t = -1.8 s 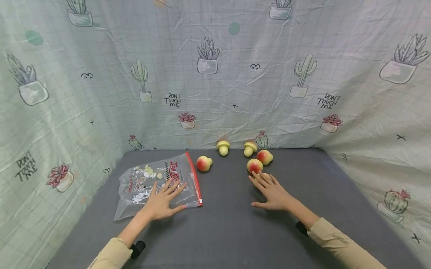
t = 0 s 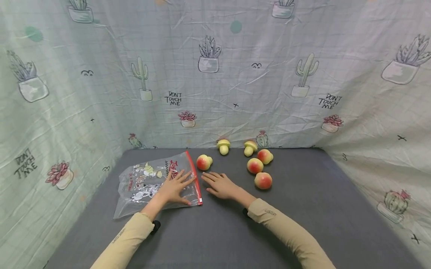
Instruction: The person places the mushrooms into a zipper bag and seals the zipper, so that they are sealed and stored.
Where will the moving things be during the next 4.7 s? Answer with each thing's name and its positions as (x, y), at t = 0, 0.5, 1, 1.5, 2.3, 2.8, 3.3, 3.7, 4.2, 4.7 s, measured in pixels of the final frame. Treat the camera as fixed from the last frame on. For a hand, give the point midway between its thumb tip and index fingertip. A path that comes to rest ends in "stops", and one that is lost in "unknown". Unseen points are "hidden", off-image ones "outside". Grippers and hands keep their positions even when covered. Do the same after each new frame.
right hand: (202, 184) (196, 188) (196, 191) stops

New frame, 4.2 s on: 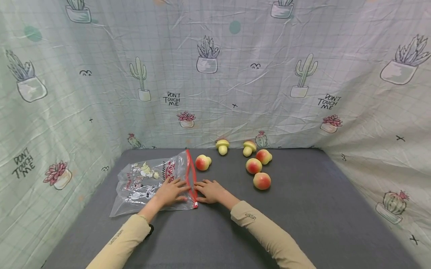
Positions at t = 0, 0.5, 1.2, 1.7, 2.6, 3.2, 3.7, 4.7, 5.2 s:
left hand: (187, 193) (188, 187) (189, 185) (189, 184) (188, 186) (184, 191) (181, 194) (181, 203) (180, 204)

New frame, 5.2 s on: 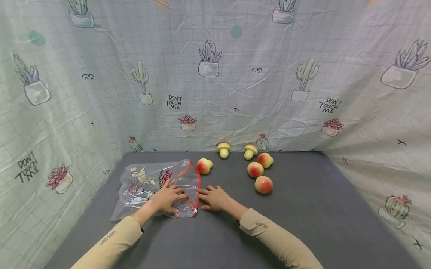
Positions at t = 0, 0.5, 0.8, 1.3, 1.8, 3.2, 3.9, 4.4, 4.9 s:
right hand: (197, 203) (197, 203) (197, 203) (202, 203) (215, 196) (254, 187) (263, 189) stops

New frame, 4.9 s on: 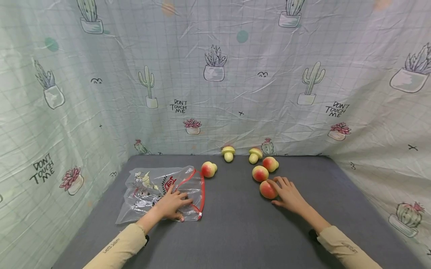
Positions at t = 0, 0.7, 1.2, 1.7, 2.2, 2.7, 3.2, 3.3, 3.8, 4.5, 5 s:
toy mushroom with round red-yellow cap: (269, 189) (268, 189) (267, 191) (266, 192) (267, 192) (265, 191) (259, 192) (257, 192) (250, 194) (237, 192) (227, 188)
right hand: (269, 192) (265, 191) (265, 192) (267, 192) (267, 192) (266, 192) (259, 192) (257, 192) (250, 193) (238, 191) (228, 188)

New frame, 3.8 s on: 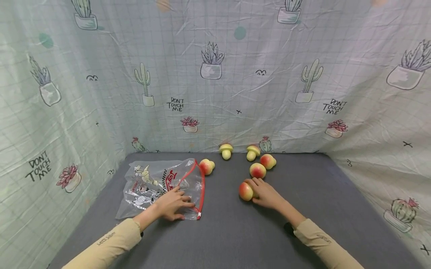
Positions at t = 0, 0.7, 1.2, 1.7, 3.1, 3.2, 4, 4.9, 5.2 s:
toy mushroom with round red-yellow cap: (247, 191) (234, 189) (224, 186) (214, 183) (200, 182) (199, 181) stops
right hand: (247, 191) (235, 189) (225, 186) (215, 182) (200, 179) (199, 179) (196, 181) (204, 186) (207, 189)

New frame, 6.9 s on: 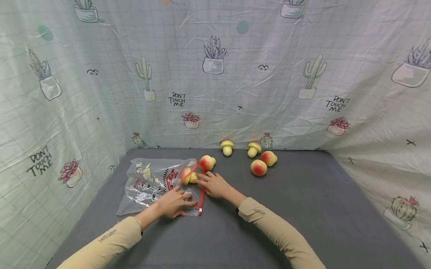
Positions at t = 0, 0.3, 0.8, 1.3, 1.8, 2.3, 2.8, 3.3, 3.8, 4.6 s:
toy mushroom with round red-yellow cap: (189, 176) (186, 175) (183, 175) (180, 175) (177, 176) stops
right hand: (197, 185) (195, 185) (192, 185) (189, 185) (187, 185) (184, 184) (185, 183) (192, 184) (201, 181) (227, 177)

